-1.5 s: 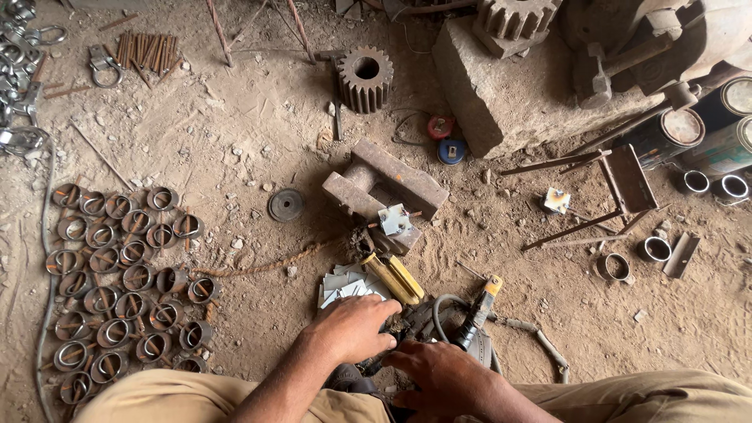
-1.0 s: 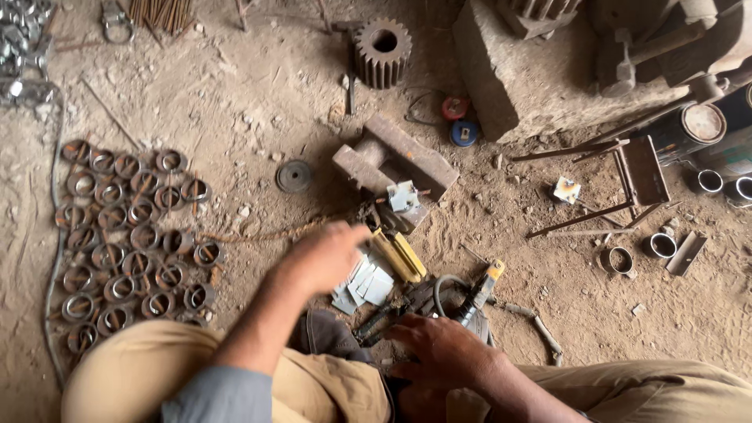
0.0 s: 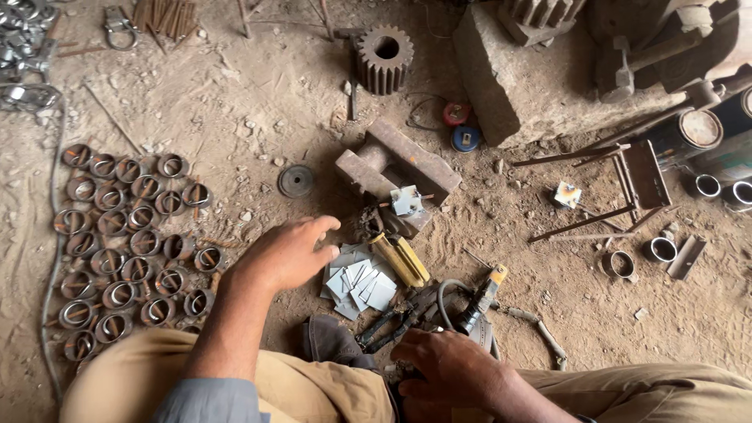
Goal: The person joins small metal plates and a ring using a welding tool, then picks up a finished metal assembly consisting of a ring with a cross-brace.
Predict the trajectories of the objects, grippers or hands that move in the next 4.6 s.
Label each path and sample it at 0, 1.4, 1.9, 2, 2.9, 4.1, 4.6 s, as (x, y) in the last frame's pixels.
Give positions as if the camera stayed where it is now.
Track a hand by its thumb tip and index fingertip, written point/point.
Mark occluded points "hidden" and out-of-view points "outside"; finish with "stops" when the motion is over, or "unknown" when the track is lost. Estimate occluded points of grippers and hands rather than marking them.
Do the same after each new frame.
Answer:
metal ring with welded square plate: (405, 202) (405, 202) (405, 202) (405, 202) (409, 203) (399, 234) (399, 234)
left hand: (335, 250)/(334, 221) (390, 317)/(393, 292) (359, 258)/(365, 233) (360, 254)/(365, 231) (346, 238)/(345, 210) (342, 233)/(344, 207) (343, 240)/(343, 210)
right hand: (403, 390)/(394, 359) (400, 386)/(387, 352) (410, 362)/(416, 348) (423, 339)/(423, 314) (441, 213)/(437, 196) (459, 254)/(460, 245) (435, 271)/(436, 267)

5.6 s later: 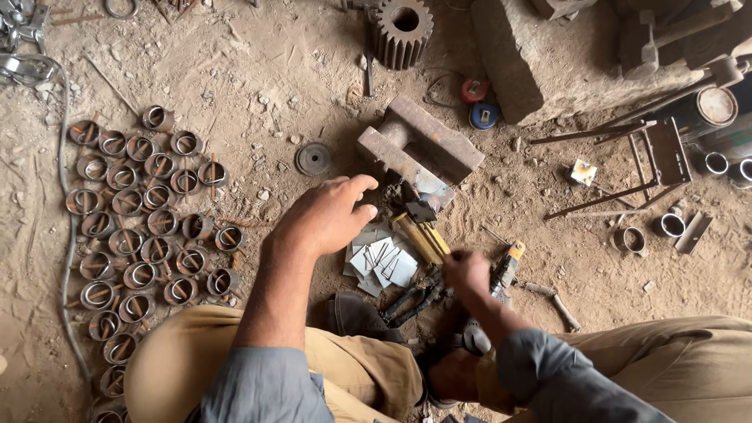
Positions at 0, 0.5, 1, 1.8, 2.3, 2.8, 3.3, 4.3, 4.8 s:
dark metal pliers: (412, 301) (414, 298) (431, 290) (522, 276) (511, 274) (483, 220) (493, 228) (475, 236) (483, 233)
left hand: (373, 210)/(372, 181) (377, 215)/(374, 185) (392, 227)/(388, 197) (470, 287)/(471, 290) (453, 300)/(434, 286) (423, 273)/(403, 261) (420, 261)/(403, 243) (414, 262)/(403, 233) (413, 263)/(403, 234)
right hand: (447, 257)/(447, 260) (417, 299)/(438, 307) (429, 278)/(425, 282) (481, 262)/(506, 247) (473, 263)/(468, 260) (474, 232)/(458, 212) (481, 232)/(468, 226) (485, 245)/(473, 232) (481, 237)/(477, 235)

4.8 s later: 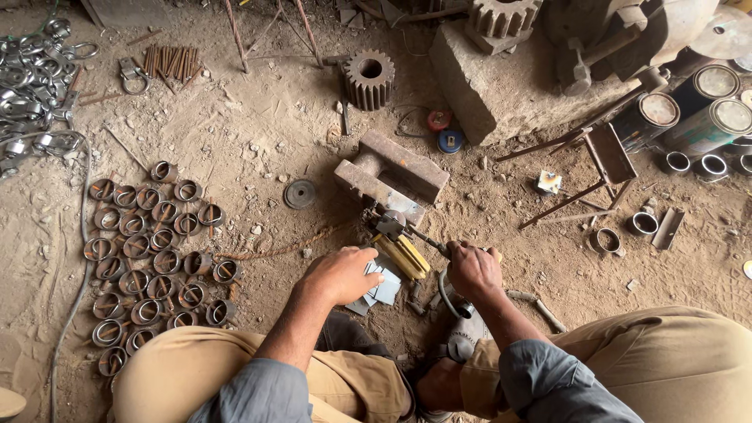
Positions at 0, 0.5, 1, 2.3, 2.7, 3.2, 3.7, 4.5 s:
metal ring with welded square plate: (391, 223) (390, 221) (389, 221) (389, 219) (417, 179) (511, 180) (523, 182) (523, 182)
dark metal pliers: (430, 241) (426, 241) (425, 238) (426, 234) (440, 224) (501, 209) (430, 260) (384, 316)
left hand: (380, 277)/(373, 252) (381, 278)/(373, 251) (382, 276)/(373, 250) (383, 274)/(376, 248) (381, 273)/(377, 247) (378, 275)/(374, 252) (374, 267)/(370, 242) (332, 247)/(334, 224)
right hand: (452, 253)/(451, 252) (450, 253)/(444, 242) (442, 256)/(441, 236) (448, 248)/(440, 229) (431, 249)/(435, 250) (485, 213)/(485, 216) (422, 257)/(420, 261) (402, 335)/(386, 300)

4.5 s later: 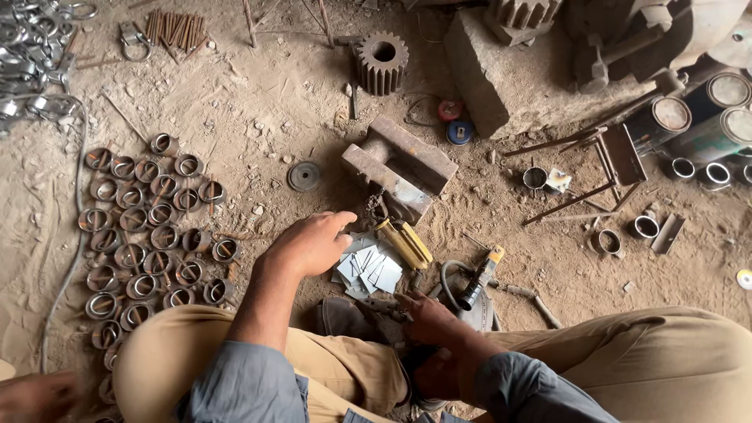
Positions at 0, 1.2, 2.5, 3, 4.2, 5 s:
left hand: (350, 237)/(351, 214) (177, 379)/(168, 371) (203, 395)/(204, 394) (167, 394)/(172, 387) (422, 213)/(424, 196) (416, 210)/(417, 199)
right hand: (412, 328)/(396, 293) (429, 292)/(415, 267) (412, 302)/(401, 271) (431, 305)/(417, 277) (473, 209)/(466, 205) (470, 211)/(463, 205)

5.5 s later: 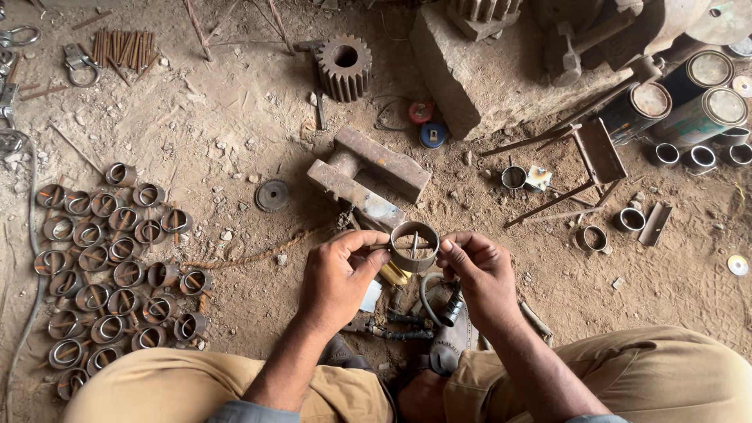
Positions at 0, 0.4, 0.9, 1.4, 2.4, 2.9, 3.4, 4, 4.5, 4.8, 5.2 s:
metal ring with cross-brace: (414, 246) (417, 246) (410, 242) (410, 246) (404, 254) (387, 211) (372, 197) (374, 199) stops
yellow and black welding electrode holder: (454, 307) (454, 307) (454, 307) (454, 307) (454, 307) (454, 307) (454, 307) (454, 307) (454, 307) (454, 307) (458, 283)
left hand: (386, 254)/(385, 241) (388, 255)/(390, 242) (380, 250)/(383, 239) (379, 253)/(383, 244) (390, 256)/(385, 249) (369, 256)/(360, 257) (377, 259)/(365, 254) (378, 265)/(368, 259) (375, 262)/(366, 255) (369, 257)/(360, 255) (207, 362)/(165, 309)
right hand: (446, 244)/(440, 250) (448, 245)/(441, 249) (444, 257)/(436, 242) (443, 258)/(435, 245) (432, 255)/(430, 252) (413, 207)/(413, 206) (394, 196)/(399, 194) (391, 199)/(398, 197) (414, 179)/(419, 174) (475, 167)/(474, 160) (458, 256)/(466, 269)

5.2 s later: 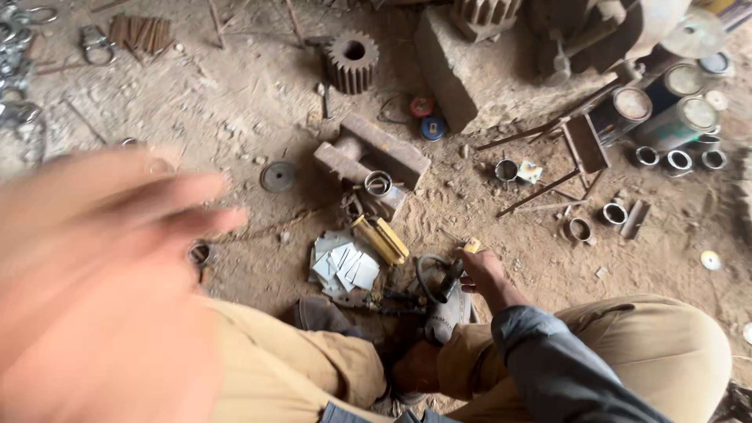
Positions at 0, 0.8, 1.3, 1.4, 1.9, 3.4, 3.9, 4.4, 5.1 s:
metal ring with cross-brace: (377, 184) (377, 184) (377, 184) (377, 184) (377, 184) (377, 205) (378, 202) (377, 203) hidden
yellow and black welding electrode holder: (458, 269) (490, 237) (482, 232) (483, 230) (460, 224) (434, 213) (433, 210) (428, 213) (436, 217)
left hand: (269, 252)/(245, 205) (393, 309)/(372, 248) (417, 274)/(388, 220) (385, 245)/(351, 197) (380, 234)/(370, 191) (373, 222)/(371, 212) (374, 220)/(373, 207) (372, 220)/(372, 208) (371, 212)/(372, 196)
right hand: (460, 250)/(466, 264) (489, 225)/(487, 229) (481, 214)/(481, 222) (476, 215)/(486, 223) (434, 228)/(442, 226) (405, 238)/(420, 226) (406, 235)/(420, 224) (402, 236)/(417, 225) (409, 234)/(416, 231)

